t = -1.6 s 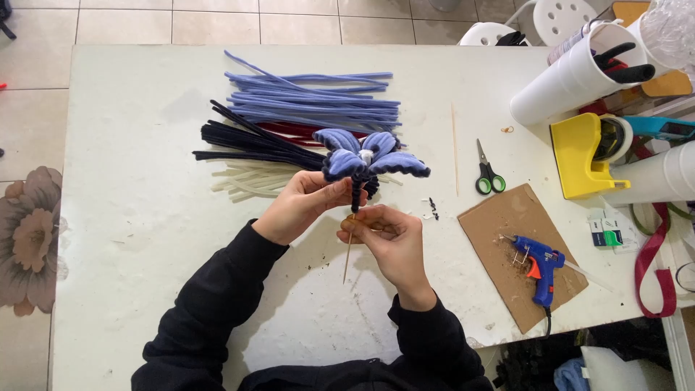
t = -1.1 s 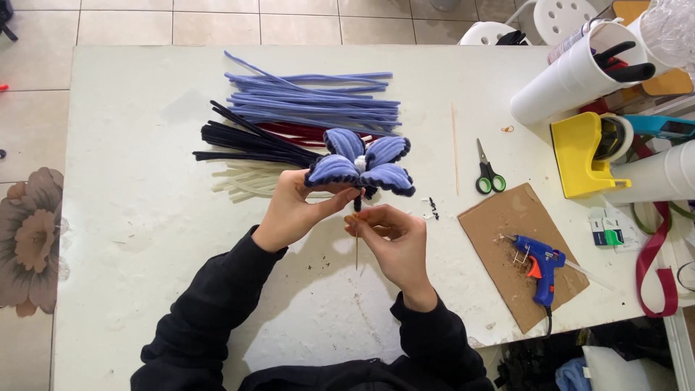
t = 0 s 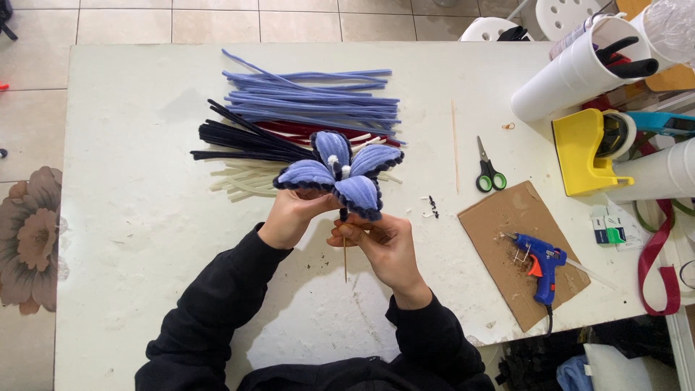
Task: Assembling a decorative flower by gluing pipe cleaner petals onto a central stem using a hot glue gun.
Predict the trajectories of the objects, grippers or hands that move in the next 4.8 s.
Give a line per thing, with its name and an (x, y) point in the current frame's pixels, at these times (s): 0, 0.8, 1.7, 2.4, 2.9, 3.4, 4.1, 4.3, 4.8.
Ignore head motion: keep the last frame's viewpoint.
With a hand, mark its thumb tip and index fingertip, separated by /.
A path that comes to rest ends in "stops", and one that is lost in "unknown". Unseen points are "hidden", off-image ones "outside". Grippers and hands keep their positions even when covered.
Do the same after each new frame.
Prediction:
blue pipe cleaner flower on a wooden stem: (343, 180) (367, 161) (357, 162) (362, 146) (358, 147) (364, 144) (357, 155) (359, 152) (364, 160)
left hand: (352, 198)/(338, 198) (340, 177)/(356, 169) (358, 215)/(357, 189) (363, 204)/(344, 156) (362, 189)/(351, 165) (316, 167)/(327, 178) (365, 200)/(361, 180) stops
right hand: (343, 227)/(341, 222) (357, 206)/(357, 203) (351, 231)/(350, 228) (351, 213)/(348, 211) (350, 219)/(352, 214) (353, 223)/(355, 222) (349, 223)/(353, 218) (351, 214)/(352, 210) (354, 212)/(358, 210)

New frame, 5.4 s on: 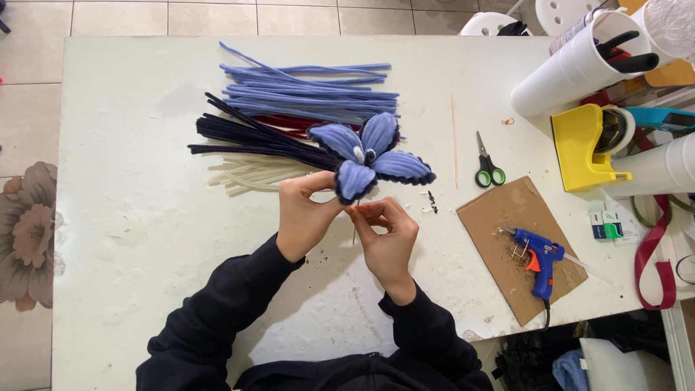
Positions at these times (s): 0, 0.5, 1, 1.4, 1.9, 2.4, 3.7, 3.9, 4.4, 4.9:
blue pipe cleaner flower on a wooden stem: (365, 163) (363, 154) (365, 143) (387, 134) (384, 133) (380, 129) (351, 143) (357, 139) (366, 140) (349, 147)
left hand: (356, 193)/(354, 186) (368, 191)/(358, 183) (365, 199)/(361, 178) (317, 171)/(346, 177) (306, 167)/(346, 176) (305, 172)/(345, 180) (353, 167)/(359, 166) (368, 197)/(368, 188) (347, 187)/(356, 167) (362, 187)/(363, 178)
right hand: (349, 208)/(357, 210) (353, 207)/(360, 211) (355, 204)/(364, 207) (357, 209)/(369, 205) (363, 211)/(374, 206) (363, 213)/(372, 209) (347, 225)/(351, 220) (351, 223)/(354, 221) (357, 218)/(360, 215) (347, 221)/(351, 215)

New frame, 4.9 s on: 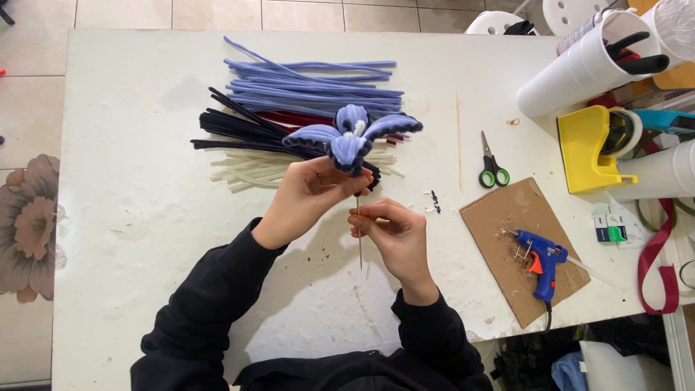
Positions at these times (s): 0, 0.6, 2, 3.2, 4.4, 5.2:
blue pipe cleaner flower on a wooden stem: (354, 144) (362, 139) (356, 146) (361, 139) (367, 152) (367, 153)
left hand: (366, 185)/(368, 176) (364, 191)/(371, 168) (357, 169)/(369, 169) (350, 203)/(368, 185) (360, 207)/(360, 195) (365, 200)/(360, 194)
right hand: (350, 219)/(354, 213) (355, 215)/(359, 209) (348, 212)/(355, 207) (348, 216)/(358, 214) (350, 220)/(357, 219) (357, 205)/(361, 211)

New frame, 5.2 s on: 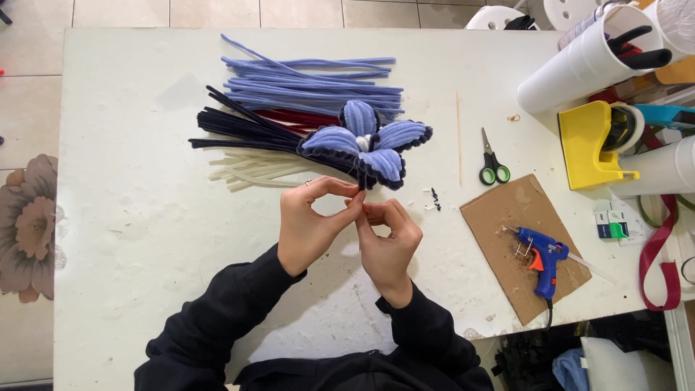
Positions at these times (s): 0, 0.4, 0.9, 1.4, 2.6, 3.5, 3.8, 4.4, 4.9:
blue pipe cleaner flower on a wooden stem: (366, 151) (370, 140) (358, 139) (357, 138) (361, 143) (357, 137) (359, 140) (358, 140) (363, 137)
left hand: (364, 199)/(359, 193) (360, 196)/(359, 189) (346, 183)/(352, 168) (363, 188)/(361, 171) (362, 190)/(357, 180) (354, 158)/(365, 156) (355, 159)/(365, 159) (359, 161)/(366, 162) (359, 174)/(363, 156)
right hand: (356, 203)/(360, 209) (355, 200)/(361, 205) (344, 204)/(358, 206) (347, 204)/(358, 206) (349, 200)/(361, 205) (335, 207)/(355, 209) stops

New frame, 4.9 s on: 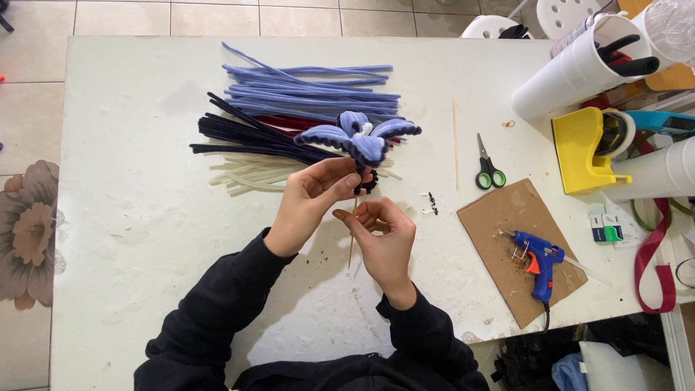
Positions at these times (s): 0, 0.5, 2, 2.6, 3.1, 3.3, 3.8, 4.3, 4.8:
blue pipe cleaner flower on a wooden stem: (362, 142) (368, 152) (354, 153) (365, 144) (357, 148) (357, 150) (350, 153) stops
left hand: (357, 178)/(361, 161) (352, 200)/(359, 169) (360, 172)/(365, 177) (360, 193)/(362, 167) (375, 180)/(360, 196) (364, 173)/(374, 176) (351, 170)/(366, 186) stops
right hand: (338, 212)/(356, 215) (343, 226)/(359, 223) (336, 229)/(350, 227) (348, 222)/(358, 218) stops

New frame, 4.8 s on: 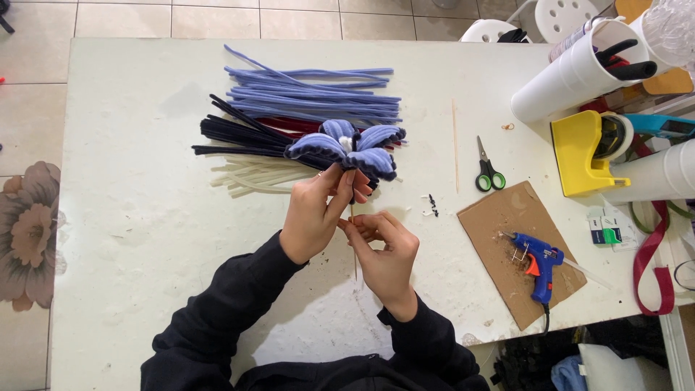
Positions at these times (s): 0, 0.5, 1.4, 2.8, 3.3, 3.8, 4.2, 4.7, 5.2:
blue pipe cleaner flower on a wooden stem: (347, 154) (348, 154) (356, 149) (363, 227) (371, 230) (369, 222) (365, 216) (366, 213) (372, 213)
left hand: (348, 173)/(362, 186) (351, 172)/(363, 186) (349, 199)/(355, 169) (345, 222)/(354, 223) (348, 222)/(359, 218) (344, 219)/(350, 221) (344, 216)/(349, 219) (342, 214)/(351, 209) (346, 217)/(355, 216)
right hand: (344, 222)/(351, 222) (344, 224)/(351, 222) (347, 222)/(354, 221) (438, 225)/(398, 230) (414, 267)/(392, 234) (377, 251)/(384, 236) (384, 244)/(386, 224) (399, 239)/(421, 197) (380, 240)/(381, 224)

